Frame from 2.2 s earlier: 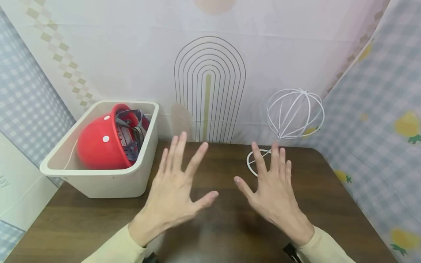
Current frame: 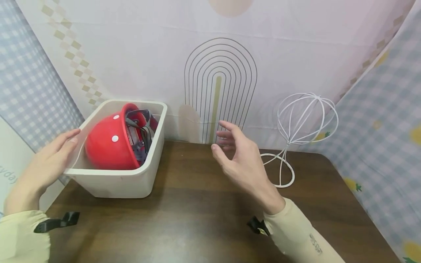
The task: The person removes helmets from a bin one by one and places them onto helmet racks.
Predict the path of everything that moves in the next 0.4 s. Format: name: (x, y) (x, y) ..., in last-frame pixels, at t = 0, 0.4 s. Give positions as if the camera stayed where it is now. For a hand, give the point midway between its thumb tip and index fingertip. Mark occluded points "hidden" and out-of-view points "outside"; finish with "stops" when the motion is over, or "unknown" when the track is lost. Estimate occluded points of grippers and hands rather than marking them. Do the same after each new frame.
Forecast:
right hand: (216, 135) (198, 128)

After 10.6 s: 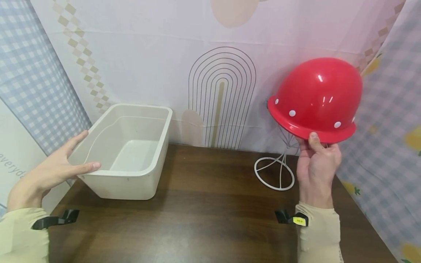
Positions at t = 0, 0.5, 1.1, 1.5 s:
red safety helmet: (317, 100) (314, 107) (310, 111) (309, 114)
right hand: (320, 125) (318, 130) (315, 133) (312, 137)

